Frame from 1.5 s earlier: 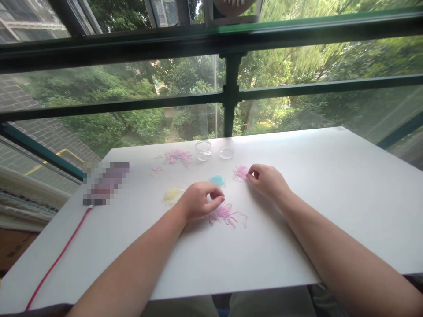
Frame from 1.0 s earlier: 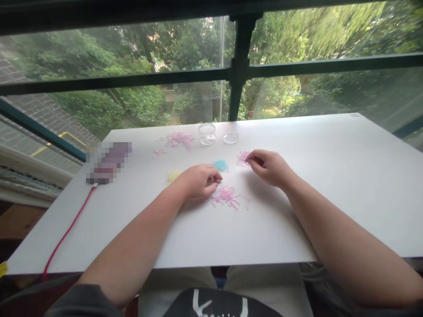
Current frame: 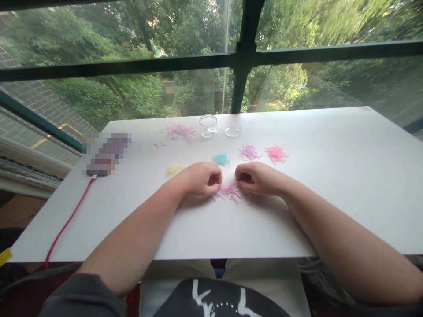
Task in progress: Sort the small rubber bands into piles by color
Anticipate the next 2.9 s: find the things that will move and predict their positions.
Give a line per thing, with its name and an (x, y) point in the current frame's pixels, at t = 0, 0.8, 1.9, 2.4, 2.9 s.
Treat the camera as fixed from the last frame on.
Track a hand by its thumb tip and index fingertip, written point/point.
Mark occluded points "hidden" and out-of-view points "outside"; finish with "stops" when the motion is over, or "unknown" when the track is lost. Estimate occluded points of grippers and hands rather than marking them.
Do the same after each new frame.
left hand: (216, 187)/(217, 187) (229, 182)/(230, 183) (222, 180)/(222, 182) (223, 180)/(224, 182) (224, 179)/(225, 182)

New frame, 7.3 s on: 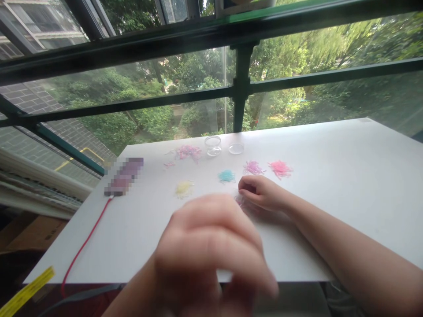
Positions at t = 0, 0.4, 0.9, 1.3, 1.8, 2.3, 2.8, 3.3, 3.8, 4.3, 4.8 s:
left hand: (213, 249)/(213, 224) (233, 192)/(236, 191) (210, 182)/(214, 181) (185, 183)/(189, 181) (176, 186)/(184, 181) (206, 192)/(215, 190) (233, 194)/(235, 192) (232, 195)/(235, 196) (231, 193)/(231, 193) (232, 195)/(231, 194) (233, 198)/(232, 198)

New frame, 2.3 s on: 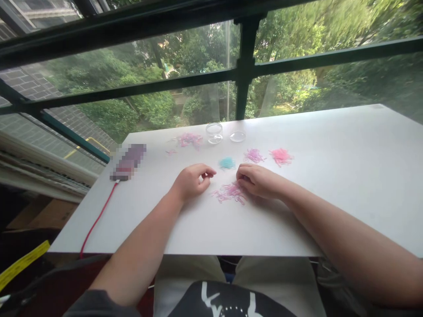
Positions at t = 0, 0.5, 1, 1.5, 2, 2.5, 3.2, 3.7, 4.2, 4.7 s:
yellow rubber band: hidden hidden (234, 178) (234, 178) (234, 180) (235, 181) (234, 182) (233, 182) (214, 174) (187, 169)
left hand: (206, 178)/(215, 176) (232, 180)/(234, 179) (231, 181)/(233, 182) (230, 179)/(230, 179) (231, 181)/(230, 181) (232, 183)/(231, 184) (232, 184)/(229, 185) (231, 183)/(229, 184) (211, 175)/(210, 176) (185, 169)/(185, 169)

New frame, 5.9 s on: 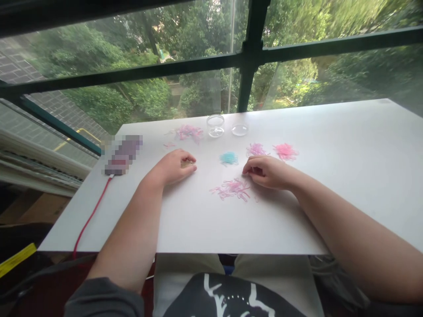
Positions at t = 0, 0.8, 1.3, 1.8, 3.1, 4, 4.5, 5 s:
left hand: (195, 167)/(196, 162) (213, 179)/(214, 175) (214, 190)/(213, 189) (216, 183)/(215, 185) (221, 186)/(224, 185) (228, 184)/(228, 184) (226, 181)/(228, 182) (226, 180)/(226, 181)
right hand: (254, 175)/(245, 176) (251, 178)/(249, 180) (251, 174)/(245, 175) (249, 175)/(246, 177) (244, 184)/(240, 185) (244, 181)/(242, 183) (245, 178)/(243, 180) (243, 178)/(244, 179)

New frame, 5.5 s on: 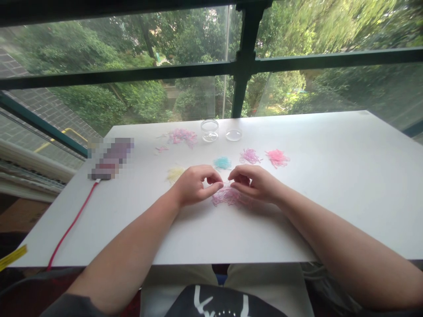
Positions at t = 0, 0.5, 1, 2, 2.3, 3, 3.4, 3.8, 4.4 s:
pink rubber band: (226, 184) (236, 171) (280, 155) hidden hidden hidden hidden hidden hidden
purple rubber band: hidden hidden hidden hidden hidden (227, 180) (227, 183) (227, 179) (234, 173)
right hand: (234, 186)/(231, 183) (245, 172)/(243, 174) (282, 155)/(281, 156) (246, 181)/(237, 178) (241, 181)/(236, 182) (233, 187)/(231, 184) (234, 185)/(233, 187) (236, 182)/(236, 185) (241, 175)/(239, 176)

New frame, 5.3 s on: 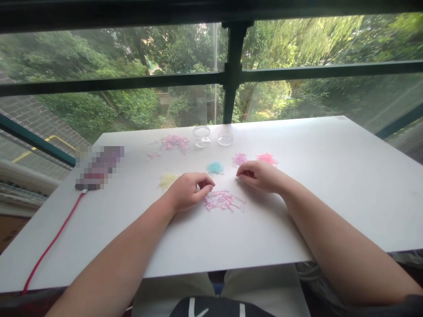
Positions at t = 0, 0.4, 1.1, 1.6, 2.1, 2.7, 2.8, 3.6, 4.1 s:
left hand: (209, 189)/(212, 189) (210, 191)/(213, 191) (211, 190)/(213, 191) (215, 194)/(217, 194) (217, 195)/(218, 197) (217, 193)/(217, 196) (217, 193)/(217, 196) (217, 193)/(219, 195) (212, 191)/(213, 192)
right hand: (243, 177)/(239, 178) (245, 201)/(237, 195) (248, 203)/(246, 206) (236, 192)/(236, 194) (230, 191)/(231, 192) (228, 194)/(228, 193) (228, 192)/(229, 194) (227, 191)/(228, 195) (234, 200)/(230, 199)

